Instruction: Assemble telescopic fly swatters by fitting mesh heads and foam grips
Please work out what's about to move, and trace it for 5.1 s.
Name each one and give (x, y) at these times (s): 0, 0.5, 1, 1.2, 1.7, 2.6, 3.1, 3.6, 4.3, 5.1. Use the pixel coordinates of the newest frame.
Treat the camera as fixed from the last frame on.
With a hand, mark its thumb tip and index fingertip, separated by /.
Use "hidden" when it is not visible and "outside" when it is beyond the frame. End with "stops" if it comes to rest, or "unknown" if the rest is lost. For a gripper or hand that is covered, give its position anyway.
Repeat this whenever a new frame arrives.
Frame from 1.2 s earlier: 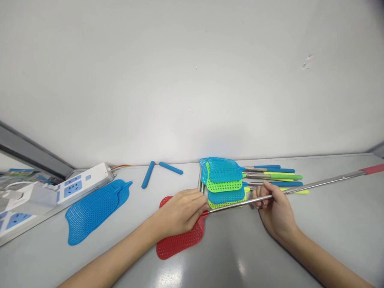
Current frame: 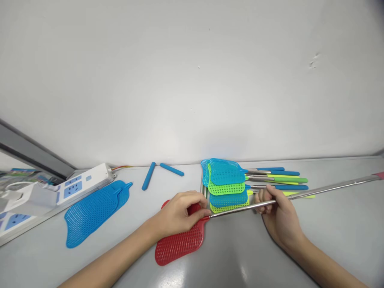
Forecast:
left hand: (210, 212)/(208, 214) (210, 212)/(208, 215) (210, 215)/(210, 217) (208, 220)/(212, 220) (208, 220)/(213, 220) (206, 221)/(211, 219) (200, 220)/(208, 217) (199, 217)/(207, 214) (198, 217)/(206, 213) (200, 212)/(208, 212)

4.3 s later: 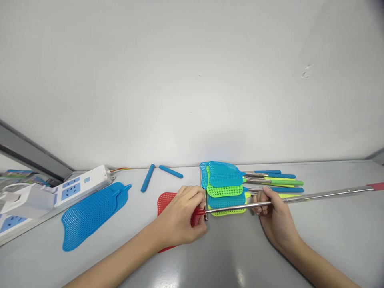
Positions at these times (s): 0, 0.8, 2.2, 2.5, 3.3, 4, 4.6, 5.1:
left hand: (197, 218)/(205, 214) (199, 213)/(207, 213) (200, 216)/(206, 219) (203, 214)/(205, 218) (205, 205)/(202, 217) (189, 175)/(185, 174) (187, 179)/(180, 177) (191, 183)/(183, 181)
right hand: (265, 187)/(269, 209) (265, 187)/(270, 209) (262, 188)/(267, 210) (261, 188)/(267, 210) (265, 186)/(270, 209) (272, 186)/(276, 211) (263, 189)/(268, 221) (262, 189)/(263, 224)

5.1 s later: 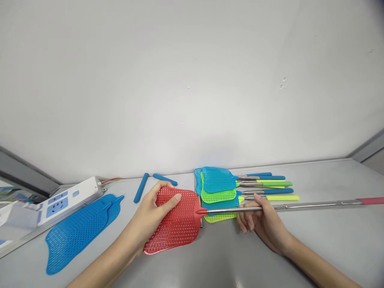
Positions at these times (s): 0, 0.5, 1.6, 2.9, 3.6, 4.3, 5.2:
red telescopic fly swatter: (247, 209) (249, 210) (255, 213) (270, 229) (279, 246) (285, 267) (302, 278)
left hand: (183, 192)/(176, 190) (184, 196)/(176, 194) (189, 198)/(182, 198) (176, 228)/(172, 223) (171, 235)/(169, 225) (168, 245)/(165, 232) (169, 254)/(164, 239)
right hand: (254, 193)/(255, 229) (254, 192)/(254, 229) (254, 195)/(254, 228) (241, 213)/(247, 224) (241, 229)/(253, 257) (237, 248)/outside (233, 245)/outside

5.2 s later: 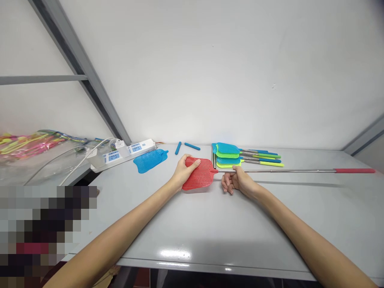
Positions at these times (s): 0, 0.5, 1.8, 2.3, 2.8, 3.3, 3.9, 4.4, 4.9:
red telescopic fly swatter: (261, 171) (262, 169) (269, 168) (269, 168) (265, 165) (255, 159) (254, 161) (245, 168) (242, 172)
left hand: (200, 160)/(196, 160) (202, 163)/(197, 162) (206, 167)/(201, 167) (207, 166)/(202, 166) (205, 163)/(201, 164) (198, 157)/(194, 158) (199, 158)/(196, 159) (194, 157)/(190, 158) (202, 168)/(200, 163)
right hand: (231, 166)/(230, 184) (232, 165)/(228, 185) (227, 170)/(232, 187) (228, 168)/(232, 187) (227, 164)/(234, 177) (260, 151)/(265, 161) (277, 153)/(278, 152) (272, 158)/(266, 156) (264, 165)/(268, 171)

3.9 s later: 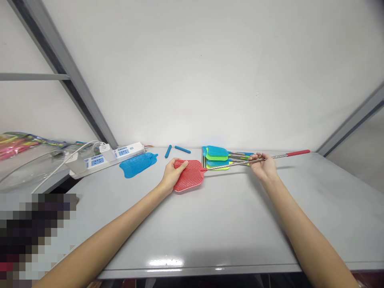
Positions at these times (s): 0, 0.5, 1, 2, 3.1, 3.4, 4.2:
red telescopic fly swatter: (241, 163) (233, 170) (231, 174) (222, 180) (210, 173) (209, 177) (202, 179)
left hand: (188, 161)/(185, 162) (184, 160)/(180, 162) (191, 171)/(190, 166) (197, 184)/(197, 192) (190, 181)/(198, 181) (198, 178)/(194, 183) (190, 177)/(187, 186)
right hand: (261, 155)/(262, 155) (258, 161)/(252, 158) (250, 167)/(254, 172) (248, 167)/(251, 174) (249, 161)/(244, 161) unknown

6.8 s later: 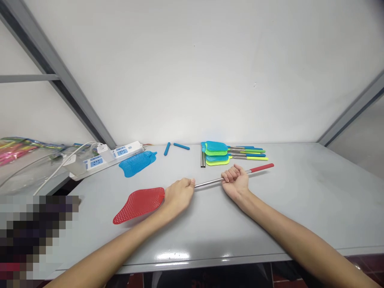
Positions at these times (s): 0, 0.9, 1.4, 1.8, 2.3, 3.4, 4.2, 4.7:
red telescopic fly swatter: (201, 185) (201, 173) (205, 173) (222, 173) (215, 170) (209, 176) (198, 184) (192, 190)
left hand: (193, 181)/(191, 193) (197, 173)/(195, 177) (198, 173)/(198, 175) (210, 190)/(217, 188) (188, 165)/(192, 170) (178, 166)/(190, 172) (196, 177)/(204, 197) (201, 181)/(214, 190)
right hand: (235, 165)/(239, 177) (221, 166)/(217, 164) (215, 166)/(210, 169) (216, 167)/(211, 169) (224, 162)/(219, 168) (213, 171)/(205, 178) (207, 177)/(215, 197) (206, 184)/(218, 206)

